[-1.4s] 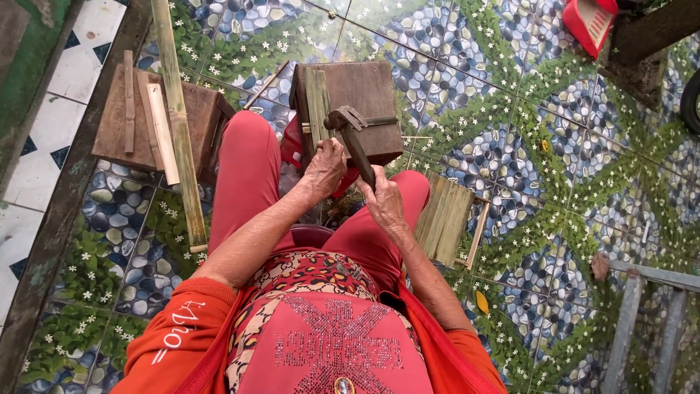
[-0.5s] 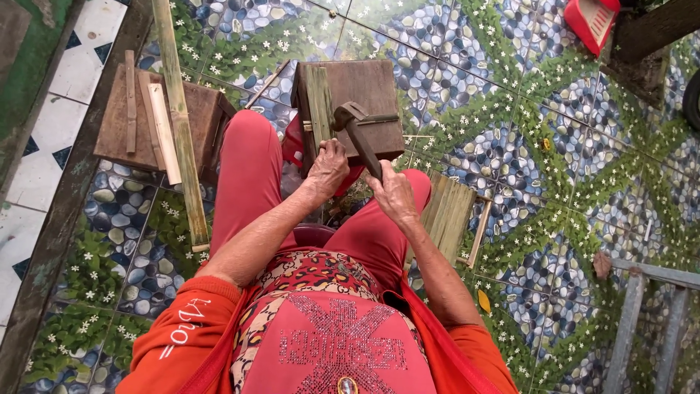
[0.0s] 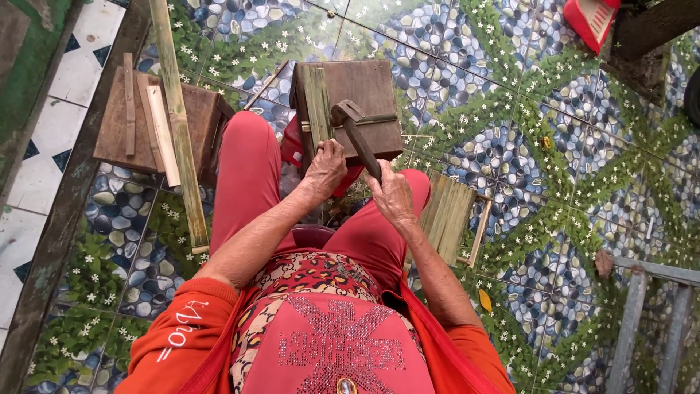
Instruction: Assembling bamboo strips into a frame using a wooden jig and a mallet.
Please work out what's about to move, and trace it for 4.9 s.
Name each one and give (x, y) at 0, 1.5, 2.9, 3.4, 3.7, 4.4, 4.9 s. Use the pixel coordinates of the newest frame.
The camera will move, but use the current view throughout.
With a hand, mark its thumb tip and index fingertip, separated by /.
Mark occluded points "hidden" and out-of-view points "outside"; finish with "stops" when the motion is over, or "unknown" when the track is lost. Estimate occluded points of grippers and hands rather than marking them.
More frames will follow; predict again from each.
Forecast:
claw hammer with wooden handle: (358, 140) (384, 117) (361, 149) (360, 144) (356, 142) (365, 134) (358, 134)
right hand: (365, 178)/(373, 168) (373, 155)/(383, 147) (366, 178)/(375, 171) (366, 175)/(375, 168) (362, 173)/(372, 165) (365, 166)/(377, 162) (362, 163)/(372, 157)

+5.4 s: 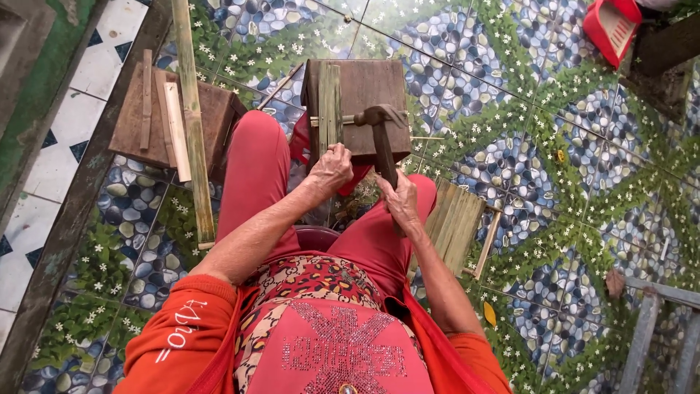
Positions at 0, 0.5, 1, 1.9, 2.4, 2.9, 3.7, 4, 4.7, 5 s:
claw hammer with wooden handle: (384, 151) (388, 178) (391, 187) (388, 186) stops
bamboo strip frame with crosspiece: (331, 116) (331, 116) (331, 118) (332, 119) (332, 121) (327, 121) (325, 127) (324, 127) (322, 128) (320, 132)
left hand: (348, 163)/(343, 150) (342, 176)/(341, 163) (308, 137)/(304, 124) (316, 122)/(314, 121) (320, 122)/(317, 119) (319, 118)/(317, 121) (329, 126)/(324, 122) (324, 128)/(320, 125) (339, 148)/(331, 140) (336, 151)/(331, 142)
right hand: (375, 180)/(382, 184) (376, 187)/(380, 194) (379, 196)/(382, 200) (381, 185)/(396, 175) (345, 140)/(345, 139) (333, 143)/(332, 142) (349, 143)/(347, 142) (338, 131)/(336, 125) (331, 129)/(332, 128) (327, 131)/(329, 131)

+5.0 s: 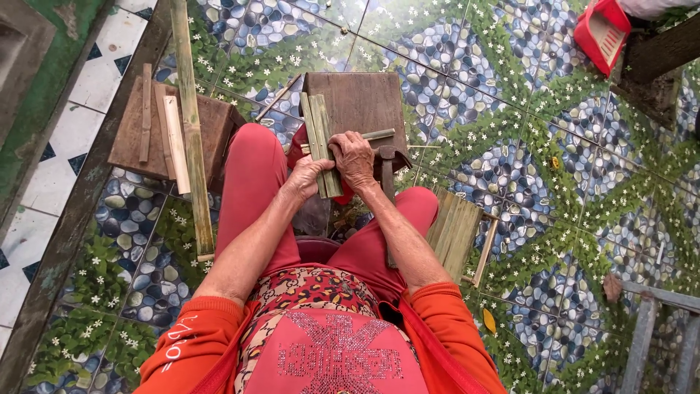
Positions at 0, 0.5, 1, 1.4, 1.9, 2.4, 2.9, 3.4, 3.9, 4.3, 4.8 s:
claw hammer with wooden handle: (388, 193) (388, 193) (388, 193) (390, 199) (420, 194) (482, 220) (446, 171) (400, 149) (444, 161) (455, 137) (436, 144)
bamboo strip frame with crosspiece: (322, 144) (320, 146) (320, 141) (319, 139) (322, 142) (340, 156) (326, 148) (298, 138) (315, 118) (340, 127) (359, 137)
left hand: (338, 163)/(332, 154) (335, 164)/(332, 155) (331, 166)/(336, 154) (331, 173)/(336, 157) (337, 180)/(340, 161) (351, 191)/(357, 177) (342, 184)/(344, 168) (322, 178)/(324, 164) (334, 154)/(337, 140) (357, 164)/(354, 149) (370, 179)/(365, 165)
right hand: (329, 144)/(331, 144) (328, 146)/(330, 146) (408, 192)/(398, 186) (388, 217)/(380, 211) (391, 191)/(396, 187) (502, 233)/(472, 213) (433, 150)/(431, 153) (390, 132)/(413, 127) (400, 156)/(419, 175) (414, 143)/(432, 122) (396, 149)/(411, 130)

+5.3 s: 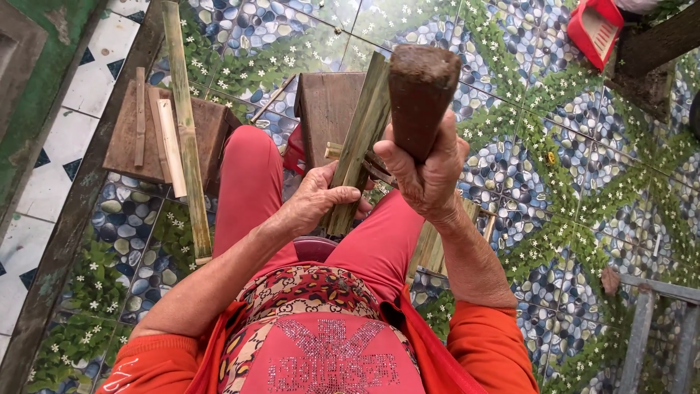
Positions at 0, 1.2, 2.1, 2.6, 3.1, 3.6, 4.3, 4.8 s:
claw hammer with wooden handle: (413, 123) (393, 114) (397, 138) (384, 146) (387, 113) (465, 119) (401, 179) (409, 151)
bamboo strip frame with crosspiece: (359, 148) (353, 159) (350, 158) (348, 160) (348, 166) (364, 182) (358, 172) (361, 175)
left hand: (365, 194)/(363, 182) (365, 203)/(362, 188) (364, 198)/(360, 181) (363, 196)/(360, 174) (364, 205)/(359, 187) (364, 224)/(370, 200) (370, 213)/(367, 199) (370, 219)/(366, 203)
right hand: (378, 139)/(402, 123) (373, 137)/(390, 122) (372, 157)/(389, 140) (364, 167)/(386, 145) (364, 142)/(377, 125) (451, 121)/(437, 120) (377, 198)/(402, 182) (381, 172)/(396, 160)

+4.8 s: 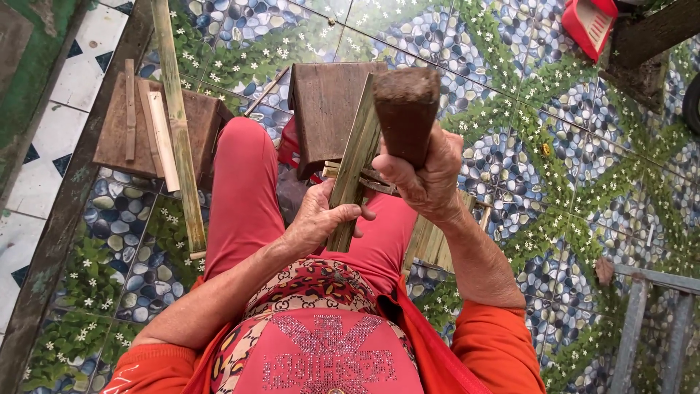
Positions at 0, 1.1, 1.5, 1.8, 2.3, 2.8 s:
claw hammer with wooden handle: (402, 137) (517, 127) (472, 148) (424, 133) (361, 158) (397, 130)
bamboo strip frame with crosspiece: (355, 164) (347, 165) (334, 162) (346, 165) (325, 184) (346, 126)
left hand: (364, 208)/(360, 193) (358, 200)/(363, 187) (346, 182)/(345, 173) (340, 195)/(348, 186) (322, 203)/(335, 201) (331, 137)/(344, 121)
right hand: (375, 158)/(389, 146) (534, 125)/(495, 119) (458, 136)/(453, 130) (395, 137)/(406, 115) (352, 183)/(353, 171) (363, 144)/(370, 133)

